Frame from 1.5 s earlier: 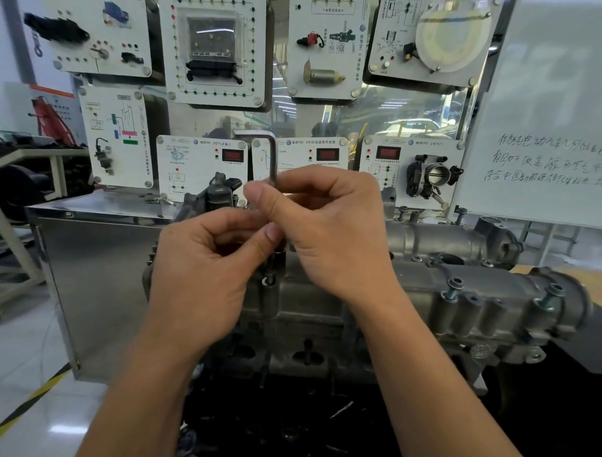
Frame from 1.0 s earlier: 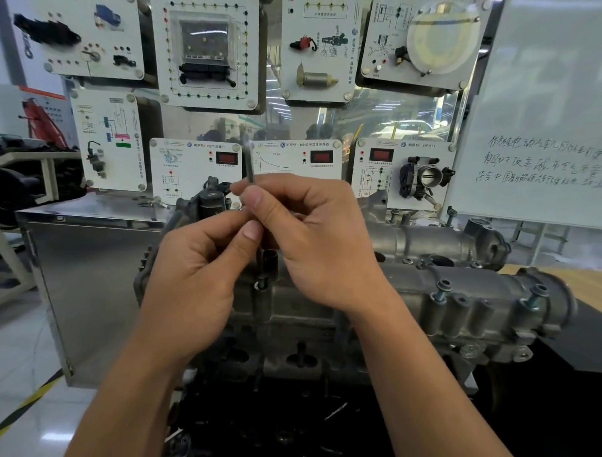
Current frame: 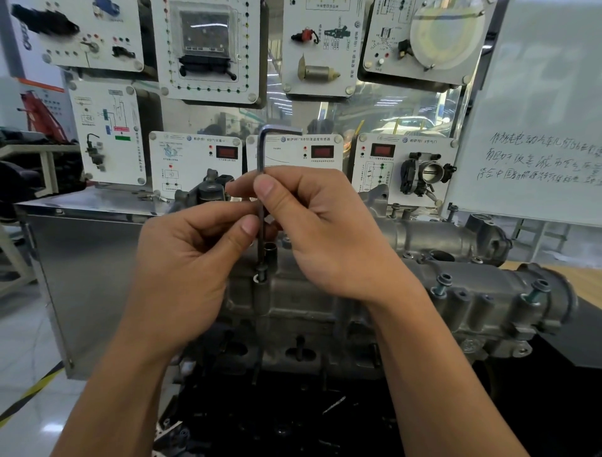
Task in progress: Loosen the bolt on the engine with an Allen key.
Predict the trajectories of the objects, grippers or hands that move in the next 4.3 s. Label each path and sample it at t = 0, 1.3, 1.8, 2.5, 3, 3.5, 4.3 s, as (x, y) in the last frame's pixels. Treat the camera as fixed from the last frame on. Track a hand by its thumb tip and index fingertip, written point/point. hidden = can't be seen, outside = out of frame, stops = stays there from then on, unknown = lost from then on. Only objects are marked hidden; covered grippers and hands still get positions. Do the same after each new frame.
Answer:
L-shaped Allen key: (261, 188) (264, 182) (263, 175) (263, 182) (276, 146) (195, 186) (163, 190)
long steel bolt: (261, 277) (261, 277) (261, 277) (260, 265) (259, 266) hidden hidden
left hand: (256, 218)/(268, 195) (273, 209)/(273, 208) (282, 215)/(261, 223) (285, 268)/(271, 245) (281, 268)/(260, 258) (183, 219)/(207, 199) (170, 221)/(183, 199)
right hand: (266, 183)/(240, 194) (254, 173)/(247, 195) (253, 176)/(243, 183) (263, 159)/(246, 170) (270, 134)/(250, 132) (196, 166)/(182, 157) (157, 177)/(159, 176)

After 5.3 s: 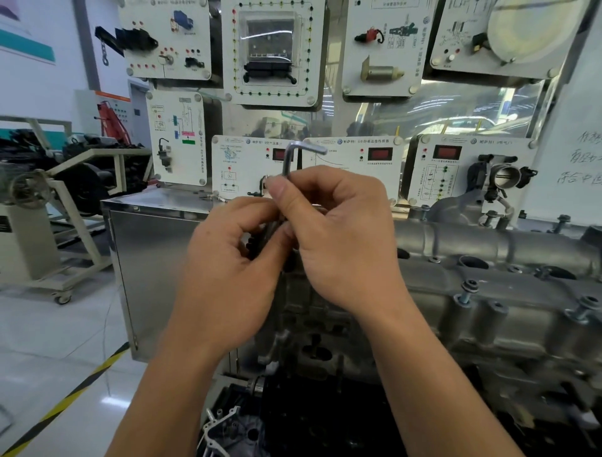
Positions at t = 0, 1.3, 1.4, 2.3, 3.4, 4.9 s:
L-shaped Allen key: (286, 184) (279, 192) (279, 192) (277, 184) stops
left hand: (293, 214)/(309, 200) (295, 226)/(285, 215) (298, 225)/(285, 216) (304, 205)/(285, 214) (295, 200)/(290, 202) (297, 204)/(281, 215)
right hand: (276, 184)/(270, 197) (263, 183)/(274, 195) (261, 180)/(275, 191) (263, 188)/(271, 188) (271, 184)/(260, 186) (265, 189)/(275, 191)

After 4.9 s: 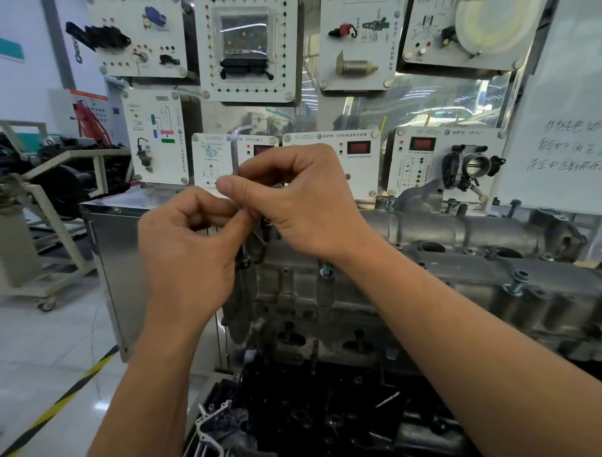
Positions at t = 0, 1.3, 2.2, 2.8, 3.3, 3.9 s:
L-shaped Allen key: (236, 179) (230, 180) (236, 176) (219, 173) (230, 168) (229, 169)
left hand: (259, 199)/(243, 209) (246, 207)/(244, 197) (262, 209)/(239, 217) (252, 209)/(223, 215) (240, 210)/(258, 199) (241, 211)/(251, 198)
right hand: (228, 186)/(239, 187) (220, 178)/(228, 215) (232, 179)/(233, 176) (212, 190)/(223, 188) (236, 163)/(241, 195) (223, 176)/(218, 181)

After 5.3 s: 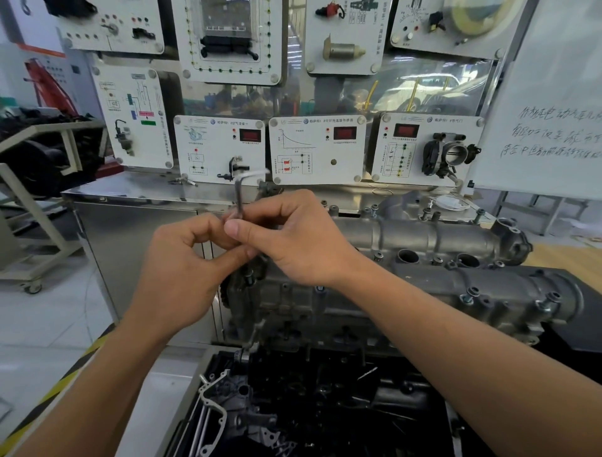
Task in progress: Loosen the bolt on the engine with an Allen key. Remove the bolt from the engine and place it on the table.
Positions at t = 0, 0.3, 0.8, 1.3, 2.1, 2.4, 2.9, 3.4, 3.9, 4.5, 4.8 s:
L-shaped Allen key: (240, 212) (252, 183) outside outside hidden hidden hidden hidden hidden hidden hidden
long steel bolt: (549, 302) (549, 302) hidden hidden hidden hidden (584, 276) (435, 324) (441, 356) (411, 365) (402, 368)
long steel bolt: (469, 297) (469, 297) hidden hidden hidden hidden hidden hidden (486, 315) (388, 352) (381, 354)
long steel bolt: (467, 296) (467, 296) (467, 296) (467, 296) (467, 296) (467, 296) (467, 296) (467, 296) (467, 296) (412, 280) (389, 272)
left hand: (257, 247)/(248, 244) (275, 214)/(284, 200) outside outside outside (495, 300)/(489, 277) (481, 177)/(532, 237) (391, 249)/(475, 290) (401, 279)/(486, 332) (372, 297)/(451, 328) (369, 298)/(440, 326)
right hand: (234, 220)/(232, 226) (246, 192)/(240, 196) outside outside outside (531, 298)/(529, 292) (545, 231)/(542, 244) (464, 287)/(470, 287) (471, 272)/(477, 286) (384, 280)/(401, 286) (390, 246)/(396, 253)

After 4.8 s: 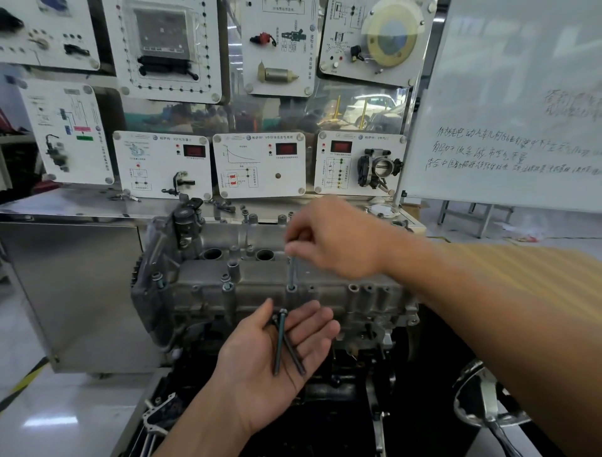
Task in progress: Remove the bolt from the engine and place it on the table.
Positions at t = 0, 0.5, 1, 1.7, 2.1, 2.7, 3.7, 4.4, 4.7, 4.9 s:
bunch of steel bolts: hidden (267, 354) (235, 360) (216, 363) (204, 365) (209, 356) (204, 287) (205, 261) (201, 263) (198, 269)
left hand: (272, 294)/(326, 312) (249, 301)/(290, 315) (212, 309)/(262, 319) (195, 309)/(245, 315) (187, 313)/(237, 320) (196, 299)/(233, 301) (192, 243)/(228, 248) (194, 227)/(227, 214) (179, 227)/(226, 226) (173, 227)/(224, 236)
right hand: (281, 246)/(289, 252) (237, 277)/(247, 280) (220, 273)/(225, 272) (151, 268)/(177, 265) (150, 274)/(173, 280) (181, 313)/(207, 311) (205, 199)/(199, 198) (164, 231)/(184, 234) (230, 220)/(249, 222) (241, 201)/(243, 200)

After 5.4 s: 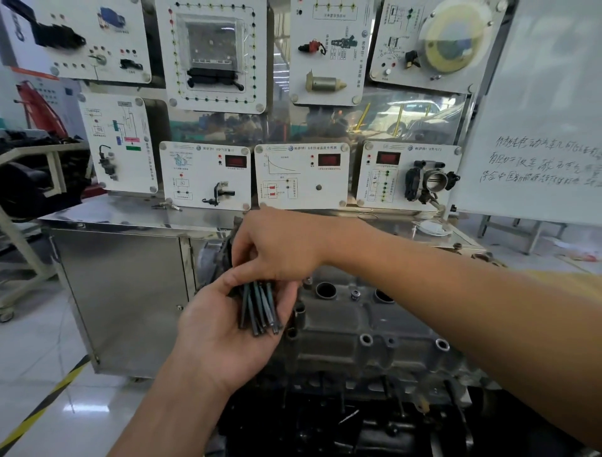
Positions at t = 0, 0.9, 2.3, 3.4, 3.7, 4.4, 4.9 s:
bunch of steel bolts: (259, 307) (302, 284) (390, 287) (385, 282) (396, 283) (398, 285) (386, 285)
long steel bolt: hidden hidden hidden (472, 251) (470, 241) (465, 221) hidden
left hand: (253, 265)/(280, 245) (281, 244)/(322, 242) (377, 246)/(409, 249) (367, 242)/(403, 243) (389, 248)/(413, 236) (399, 245)/(415, 245) (379, 249)/(408, 248)
right hand: (224, 277)/(246, 277) (339, 168)/(349, 182) (402, 248)/(414, 253) (414, 178)/(430, 195) (378, 250)/(386, 252) (449, 198)/(460, 207) (387, 214)/(399, 234)

